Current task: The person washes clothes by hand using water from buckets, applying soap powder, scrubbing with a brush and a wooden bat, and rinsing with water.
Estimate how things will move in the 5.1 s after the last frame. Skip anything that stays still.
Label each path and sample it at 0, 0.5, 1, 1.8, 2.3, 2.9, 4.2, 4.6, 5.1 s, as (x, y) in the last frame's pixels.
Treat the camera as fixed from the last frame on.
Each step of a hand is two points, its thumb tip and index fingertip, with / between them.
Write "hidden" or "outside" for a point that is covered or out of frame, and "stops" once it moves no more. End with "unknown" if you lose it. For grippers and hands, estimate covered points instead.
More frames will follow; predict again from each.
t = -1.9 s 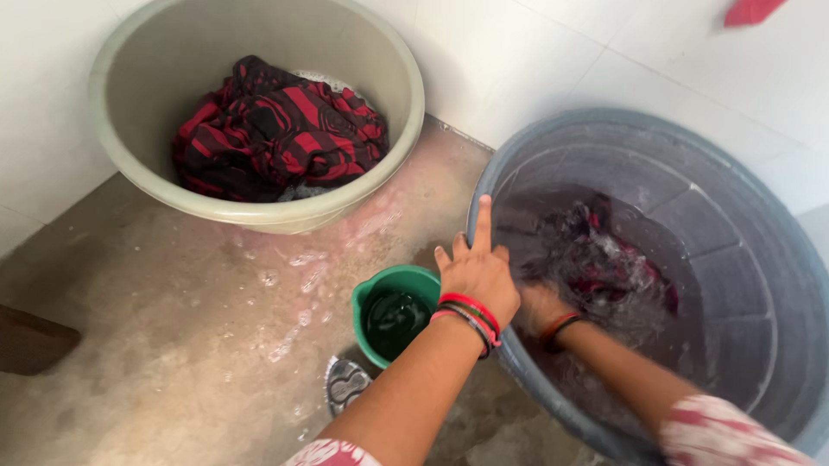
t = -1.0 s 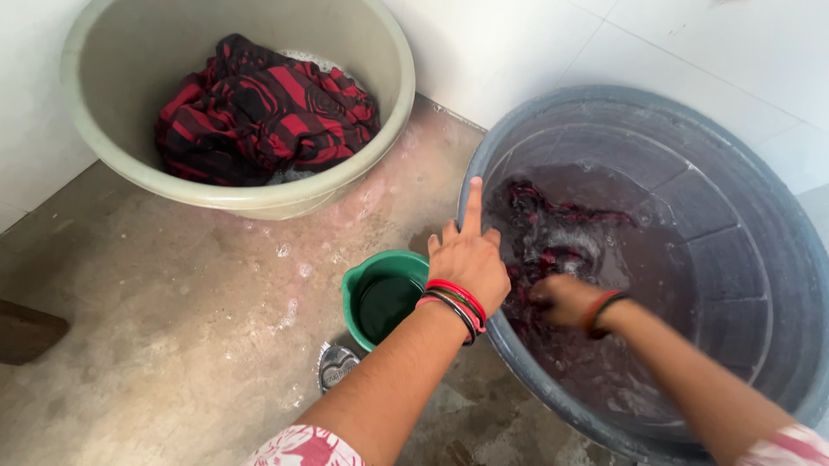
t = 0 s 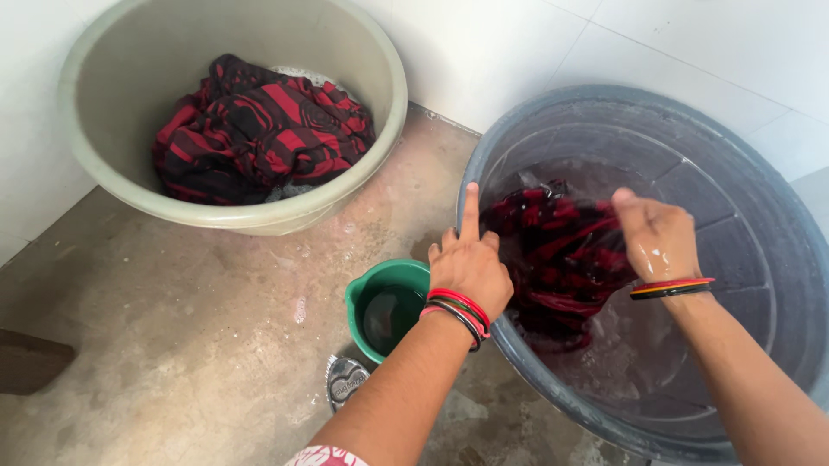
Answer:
red and black patterned garment: (560, 259) (532, 294) (547, 280) (550, 276) (530, 260) (579, 254) (547, 250) (543, 254) (517, 226)
left hand: (493, 271)/(489, 250) (486, 270)/(481, 247) (491, 265)/(486, 244) (489, 266)/(485, 246) (497, 264)/(493, 211) (544, 222)/(558, 238) (507, 212)/(522, 228) (542, 226)/(524, 238) (507, 223)/(484, 237)
right hand: (612, 197)/(615, 216) (512, 288)/(513, 274) (549, 312)/(551, 249) (573, 294)/(579, 247) (534, 279)/(529, 259) (600, 227)/(599, 225) (566, 239)/(566, 232) (570, 274)/(573, 262) (540, 275)/(537, 256)

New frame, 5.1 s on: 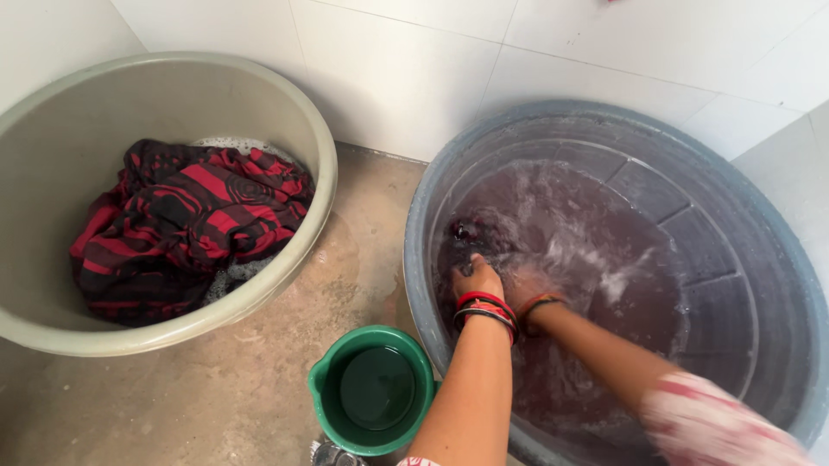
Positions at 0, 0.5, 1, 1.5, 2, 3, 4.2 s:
red and black patterned garment: (482, 252) (519, 291) (511, 301) (512, 268) (509, 267) (524, 272) (532, 299)
left hand: (472, 252)/(453, 267) (501, 248)/(518, 258) (498, 242)/(491, 274) (450, 249)/(443, 282) (480, 265)/(470, 279) (523, 249)/(500, 269) (511, 258)/(504, 265)
right hand: (514, 300)/(507, 280) (535, 250)/(537, 243) (531, 344)/(513, 312) (545, 266)/(533, 246) (538, 242)/(545, 220) (541, 283)/(552, 290) (543, 256)/(552, 266)

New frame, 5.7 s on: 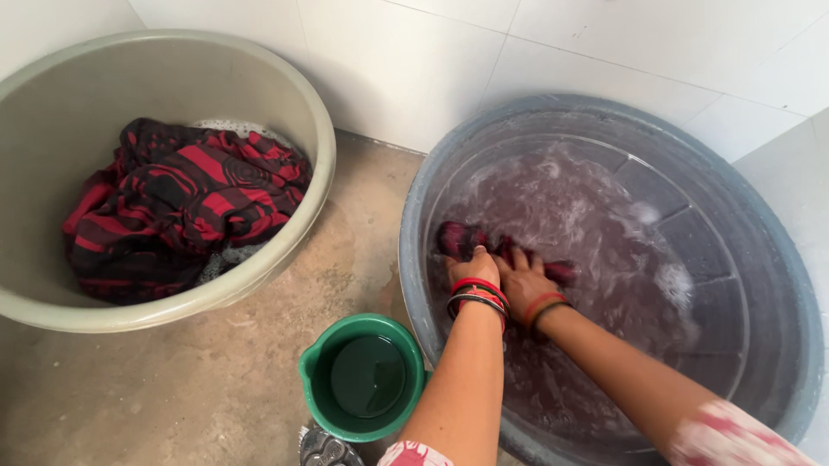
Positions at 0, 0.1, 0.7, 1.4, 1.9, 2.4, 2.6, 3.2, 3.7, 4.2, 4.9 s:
red and black patterned garment: (499, 252) (478, 252) (517, 275) (611, 202) (732, 110) hidden hidden hidden outside hidden hidden
large red and black patterned garment: (185, 203) (185, 203) (185, 203) (185, 203) (185, 203) (185, 203) (185, 203) (185, 203) (185, 203) (185, 203) (219, 204)
left hand: (480, 250)/(449, 255) (477, 248)/(449, 255) (466, 243)/(457, 262) (513, 257)/(491, 218) (590, 132)/(563, 137) unknown
right hand: (488, 286)/(494, 250) (488, 288)/(496, 259) (519, 274)/(538, 227) (762, 95)/(776, 125) unknown

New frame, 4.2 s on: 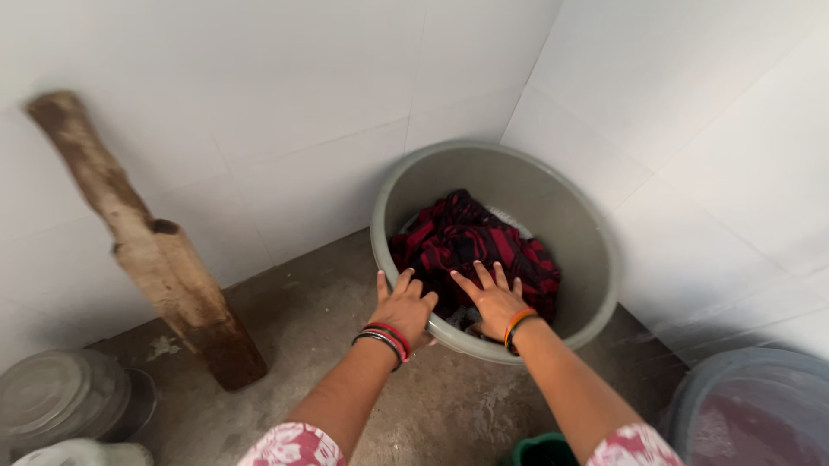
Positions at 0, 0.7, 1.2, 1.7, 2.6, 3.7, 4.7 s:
large red and black patterned garment: (477, 252) (476, 265) (467, 251) (464, 242) (494, 237) (539, 247) (514, 254)
small red and black patterned garment: hidden hidden hidden hidden (432, 213) (432, 213) (471, 283)
right hand: (479, 325)/(457, 269) (525, 249)/(540, 244) (494, 209)/(491, 207) (470, 336)/(472, 305) (543, 168)/(537, 167) (597, 195)/(619, 178) (491, 280)/(490, 269)

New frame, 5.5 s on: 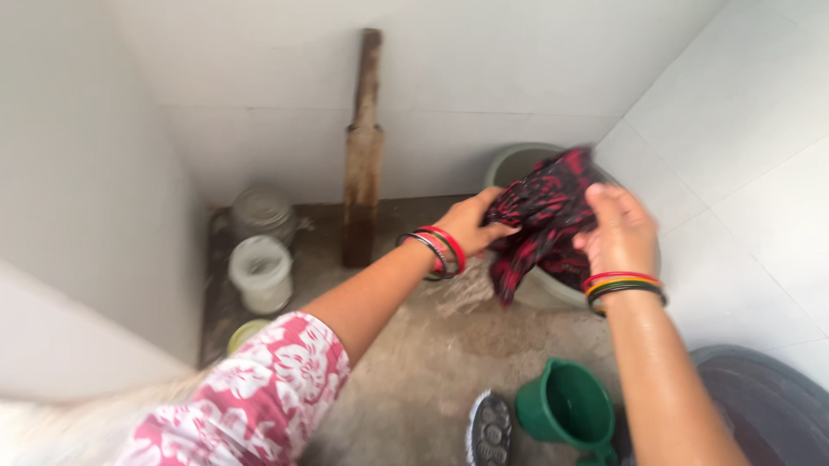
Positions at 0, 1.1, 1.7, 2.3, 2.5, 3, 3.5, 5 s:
small red and black patterned garment: (541, 214) (401, 330) (399, 335) (396, 355) (423, 327) (389, 330) (387, 338) (403, 306)
left hand: (518, 231)/(511, 196) (427, 276)/(417, 280) (416, 261)/(417, 268) (380, 285)/(373, 279) (366, 287)/(350, 281) (327, 330)/(324, 319) (374, 383)/(362, 362) (351, 344)/(348, 308)
right hand: (596, 192)/(596, 192) (415, 324)/(461, 297) (478, 326)/(489, 308) (530, 306)/(526, 301) (594, 291)/(583, 276) (485, 333)/(489, 325) (405, 323)/(410, 296) (444, 308)/(457, 293)

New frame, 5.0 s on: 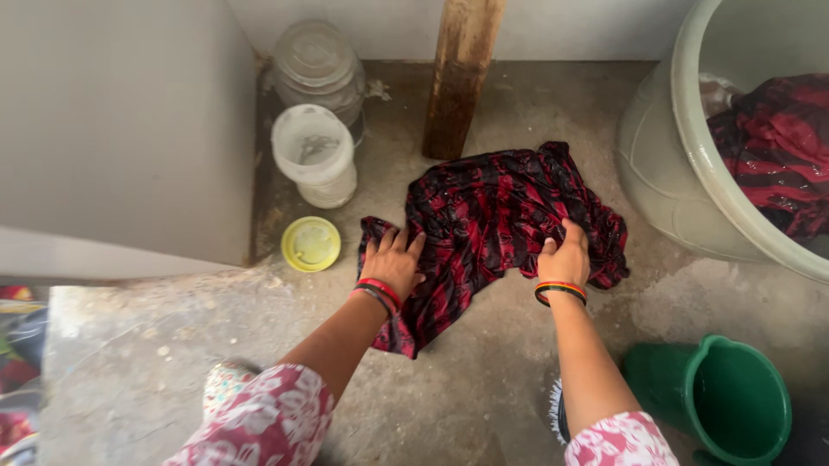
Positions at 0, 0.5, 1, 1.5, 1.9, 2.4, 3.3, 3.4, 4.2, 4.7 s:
small red and black patterned garment: (490, 230) (501, 242) (526, 277) (499, 274) (493, 275) (493, 275) (493, 275) (493, 275) (493, 275) (494, 265)
white plastic soap powder jar: (316, 155) (316, 155) (316, 155) (316, 155) (329, 153) (361, 180) (375, 187) (375, 186) (319, 137) (306, 146)
left hand: (421, 275)/(420, 229) (364, 287)/(368, 267) (423, 338)/(398, 318) (415, 206)/(411, 181) (362, 185)/(284, 138) (389, 229)/(365, 153) (400, 236)/(390, 160) (403, 231)/(391, 157) (350, 159)/(263, 100) (413, 287)/(402, 237)
right hand: (546, 241)/(568, 224) (696, 268)/(707, 252) (418, 367)/(445, 326) (420, 367)/(430, 323) (356, 170)/(334, 135) (367, 203)/(361, 202) (378, 192)/(372, 189) (381, 188)/(374, 185) (514, 216)/(502, 206) (453, 294)/(480, 265)

